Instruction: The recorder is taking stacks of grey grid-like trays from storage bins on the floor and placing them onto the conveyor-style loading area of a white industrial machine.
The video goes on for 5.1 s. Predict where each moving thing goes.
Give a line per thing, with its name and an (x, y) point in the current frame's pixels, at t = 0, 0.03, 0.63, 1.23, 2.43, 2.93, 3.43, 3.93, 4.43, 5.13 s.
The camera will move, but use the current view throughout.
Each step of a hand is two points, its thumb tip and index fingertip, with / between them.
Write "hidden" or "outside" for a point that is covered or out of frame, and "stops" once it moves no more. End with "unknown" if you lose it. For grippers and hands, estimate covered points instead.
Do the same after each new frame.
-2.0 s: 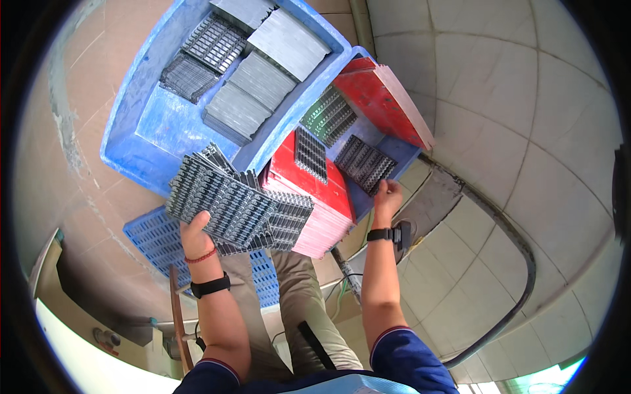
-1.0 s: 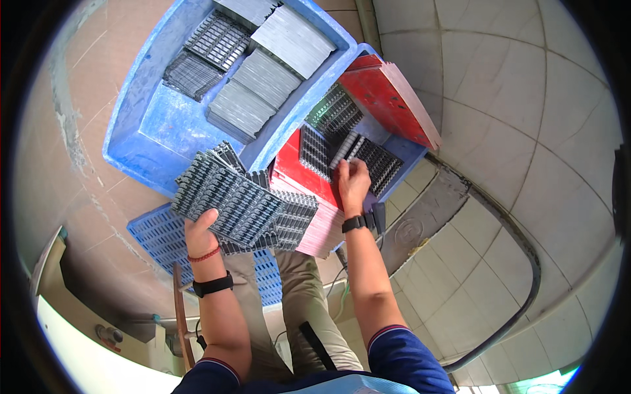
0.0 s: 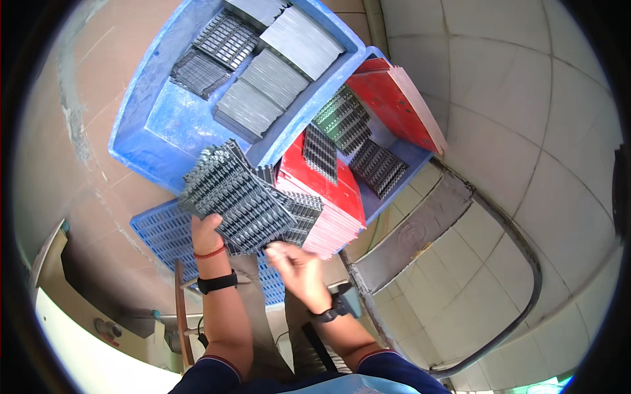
stack of dark grey grid trays: (240, 200) (239, 200) (240, 199) (235, 200) outside outside hidden hidden hidden hidden
left hand: (215, 220)/(209, 188) (215, 220)/(208, 188) (220, 217)/(211, 186) (216, 216)/(206, 184) outside/(154, 382) unknown
right hand: (282, 247)/(282, 250) (288, 245)/(288, 252) (386, 187)/(394, 186) (400, 200)/(403, 200) outside outside unknown

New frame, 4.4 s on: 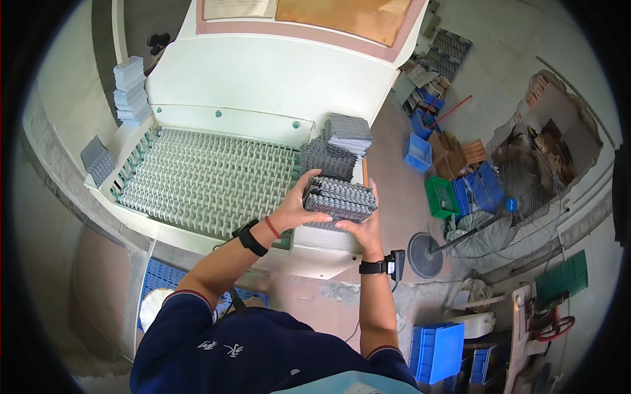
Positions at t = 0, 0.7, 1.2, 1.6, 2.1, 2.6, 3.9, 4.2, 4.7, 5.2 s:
stack of dark grey grid trays: (339, 202) (344, 202) (341, 199) (338, 201) (337, 229) (389, 260) (193, 212) (208, 208) (230, 208) (199, 188)
black patterned grid tray: hidden hidden hidden (342, 176) (340, 191) (325, 224) stops
left hand: (330, 222)/(323, 175) (338, 218)/(331, 189) (338, 217)/(330, 197) (311, 203)/(327, 187) (323, 194)/(329, 192) (323, 213)/(318, 206) (181, 211)/(197, 208) (188, 213)/(204, 205) (214, 205)/(233, 208) (186, 186)/(203, 189)
right hand: (336, 227)/(368, 184) (333, 224)/(362, 189) (354, 206)/(373, 181) (347, 209)/(364, 187) (331, 245)/(349, 221) (425, 267)/(419, 250) (203, 221)/(208, 213) (221, 224)/(225, 217) (238, 227)/(242, 220) (210, 206)/(218, 197)

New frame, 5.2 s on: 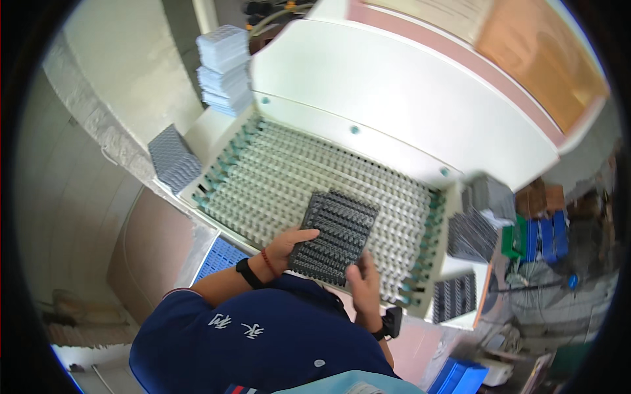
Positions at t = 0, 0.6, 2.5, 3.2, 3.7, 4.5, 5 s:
stack of dark grey grid trays: (333, 237) (251, 204) (236, 212) (237, 217) (239, 219) (224, 221) (225, 220)
dark grey grid tray: hidden hidden (269, 179) (292, 155) (310, 138) stops
dark grey grid tray: hidden hidden hidden (297, 187) (339, 150) stops
dark grey grid tray: hidden hidden hidden hidden hidden (233, 181) (243, 171)
left hand: (317, 234)/(335, 236) (233, 201)/(250, 201) (220, 209)/(236, 209) (220, 212)/(237, 212) (222, 218)/(236, 213) (206, 220)/(222, 215) (208, 220)/(222, 215)
right hand: (349, 268)/(354, 251) (273, 219)/(275, 227) (327, 217)/(324, 223) (355, 227)/(354, 228) (328, 224)/(337, 224) (260, 214)/(262, 221) (327, 350)/(320, 356)

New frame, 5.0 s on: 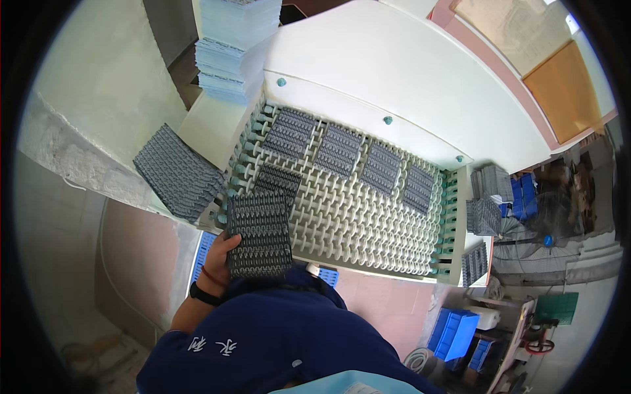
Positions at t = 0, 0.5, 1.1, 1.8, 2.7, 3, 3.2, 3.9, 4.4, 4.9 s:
stack of dark grey grid trays: (259, 233) (270, 231) (274, 229) (279, 232) (286, 233) (284, 232) (284, 232) (285, 224) (298, 222) (272, 221)
left hand: (240, 239)/(250, 226) (252, 233)/(262, 225) (255, 229)/(267, 221) (260, 232)/(271, 225) (269, 230)/(280, 224) (268, 229)/(278, 224) (267, 229)/(278, 224) (268, 224)/(278, 219) (283, 221)/(291, 212) (255, 225)/(267, 212)
right hand: (367, 328)/(362, 335) (350, 336)/(346, 343) (346, 337)/(342, 343) (352, 286)/(347, 293) (341, 326)/(337, 333) (340, 329)/(337, 335) (340, 331)/(337, 337) (339, 339)/(336, 345) (349, 238)/(344, 240) (350, 183)/(350, 191)

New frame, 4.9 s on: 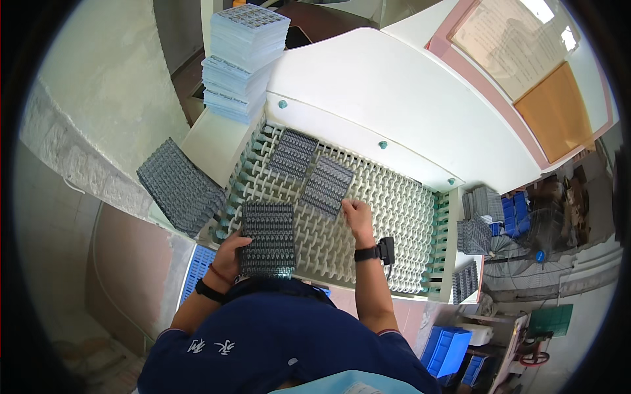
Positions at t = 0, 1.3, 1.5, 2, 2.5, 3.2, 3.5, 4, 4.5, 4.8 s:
stack of dark grey grid trays: (268, 239) (278, 240) (277, 241) (271, 244) (256, 248) (258, 246) (261, 241) (269, 242) (262, 242) (261, 249)
dark grey grid tray: (327, 185) (340, 164) stops
dark grey grid tray: hidden (348, 208) (414, 209) (410, 200) stops
dark grey grid tray: hidden hidden hidden hidden (276, 206) (291, 194) stops
dark grey grid tray: hidden hidden hidden hidden hidden (333, 222) (339, 206) stops
dark grey grid tray: hidden hidden hidden hidden hidden hidden (375, 224) (379, 210) stops
dark grey grid tray: hidden hidden hidden hidden hidden hidden hidden (364, 222) (410, 224) (410, 224)
left hand: (251, 242)/(263, 230) (262, 240)/(274, 228) (255, 242)/(269, 230) (257, 244)/(264, 236) (234, 250)/(246, 238) (239, 248)/(251, 235) (243, 246)/(253, 233) (246, 242)/(258, 234) (244, 242)/(250, 230) (246, 246)/(254, 237)
right hand: (343, 205)/(343, 212) (361, 229)/(357, 229) (421, 226)/(422, 226) (301, 255)/(301, 258) (296, 220)/(296, 229) (350, 229)/(348, 236) (391, 237)/(397, 237) (378, 241)/(374, 239) (377, 235)/(382, 232) (299, 256)/(300, 260)

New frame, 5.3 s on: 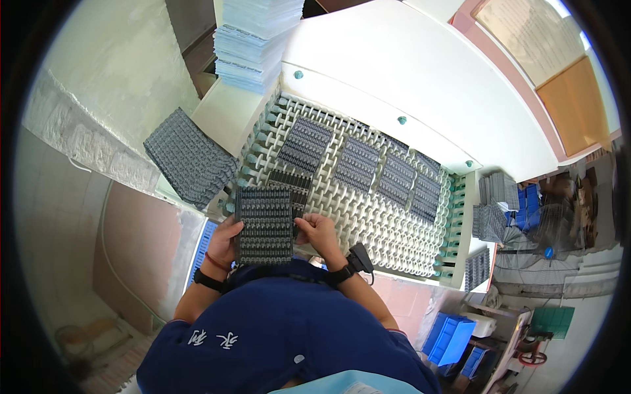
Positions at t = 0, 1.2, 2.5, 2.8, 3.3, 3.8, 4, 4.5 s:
stack of dark grey grid trays: (265, 225) (282, 219) (275, 222) (272, 222) (269, 222) (266, 223) (263, 224) (272, 226)
black striped grid tray: (289, 193) (320, 167) stops
dark grey grid tray: hidden (355, 209) (362, 181) stops
dark grey grid tray: hidden (387, 221) (403, 208) (405, 195) stops
dark grey grid tray: hidden hidden hidden hidden hidden (345, 206) (312, 211) (287, 184)
dark grey grid tray: hidden hidden hidden hidden hidden (266, 223) (263, 224) (281, 221)
left hand: (241, 226)/(253, 213) (262, 217)/(272, 210) (256, 217)/(267, 209) (253, 218)/(265, 210) (250, 219)/(258, 211) (240, 220)/(256, 211) (237, 221)/(252, 212) (256, 220)/(264, 210)
right hand: (300, 221)/(300, 228) (339, 230)/(350, 217) (376, 223)/(382, 219) (304, 215)/(308, 198) (309, 210)/(311, 206) (360, 226)/(356, 230) (327, 228)/(324, 232) (304, 234)/(302, 235)

